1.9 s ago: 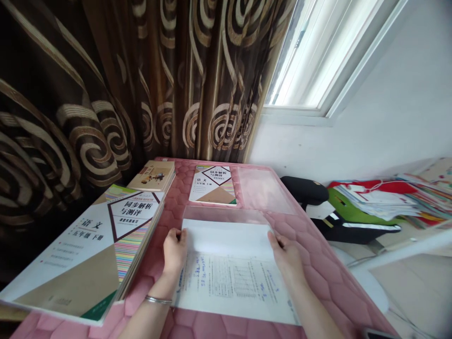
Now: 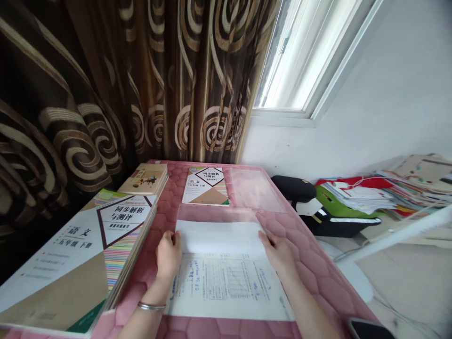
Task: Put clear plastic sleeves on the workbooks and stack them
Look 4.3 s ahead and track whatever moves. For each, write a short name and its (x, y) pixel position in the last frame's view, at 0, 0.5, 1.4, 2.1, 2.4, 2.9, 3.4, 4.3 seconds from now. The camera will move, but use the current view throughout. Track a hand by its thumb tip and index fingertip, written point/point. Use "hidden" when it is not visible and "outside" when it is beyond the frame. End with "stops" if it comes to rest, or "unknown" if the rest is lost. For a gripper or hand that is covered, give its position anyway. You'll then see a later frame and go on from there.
right hand: (259, 232)/(259, 241) (258, 234)/(261, 246) (258, 234)/(262, 248) (259, 235)/(267, 251) (260, 234)/(264, 249) (259, 234)/(263, 247) (261, 236)/(262, 246) (264, 236)/(261, 233)

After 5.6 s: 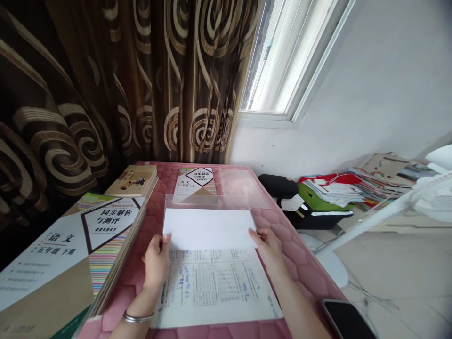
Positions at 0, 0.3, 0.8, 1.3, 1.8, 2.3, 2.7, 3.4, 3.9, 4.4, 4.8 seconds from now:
clear plastic book sleeve: (208, 216) (208, 215) (208, 216) (208, 216) (209, 218) (207, 222) stops
right hand: (249, 230)/(255, 233) (250, 230)/(251, 236) (246, 228)/(246, 236) (248, 230)/(249, 240) (248, 232)/(248, 239) (246, 231)/(248, 243) stops

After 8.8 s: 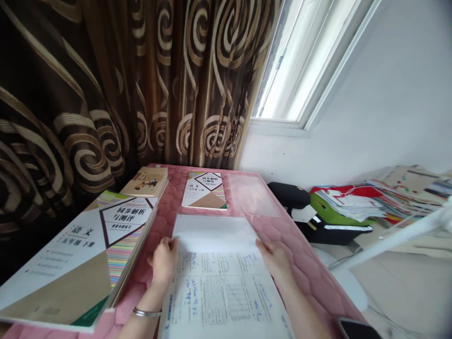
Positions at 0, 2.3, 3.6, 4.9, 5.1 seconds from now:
left hand: (175, 239)/(176, 247) outside/(233, 316) (174, 243)/(172, 237) (210, 228)/(209, 212) (210, 226)/(208, 211)
right hand: (257, 241)/(257, 251) (253, 237)/(252, 245) (256, 242)/(250, 237) (201, 221)/(204, 209) (204, 221)/(208, 211)

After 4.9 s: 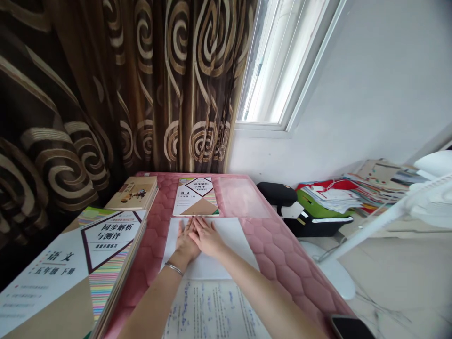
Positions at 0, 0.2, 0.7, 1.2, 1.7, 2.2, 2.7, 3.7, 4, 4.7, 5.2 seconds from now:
left hand: (203, 237)/(201, 220) (202, 235)/(200, 219) (187, 230)/(178, 219) (183, 264)/(179, 247) (182, 268)/(180, 250) (183, 268)/(179, 252) (183, 268)/(179, 251) (244, 262)/(237, 244) (250, 260)/(243, 243) stops
right hand: (192, 230)/(195, 217) (196, 231)/(200, 219) (227, 230)/(233, 220) (220, 231)/(223, 223) (169, 225)/(179, 222) (166, 242)/(175, 239) (170, 224)/(175, 223) (241, 240)/(241, 241) (238, 228)/(245, 230) (240, 231)/(246, 231) (238, 221)/(246, 223)

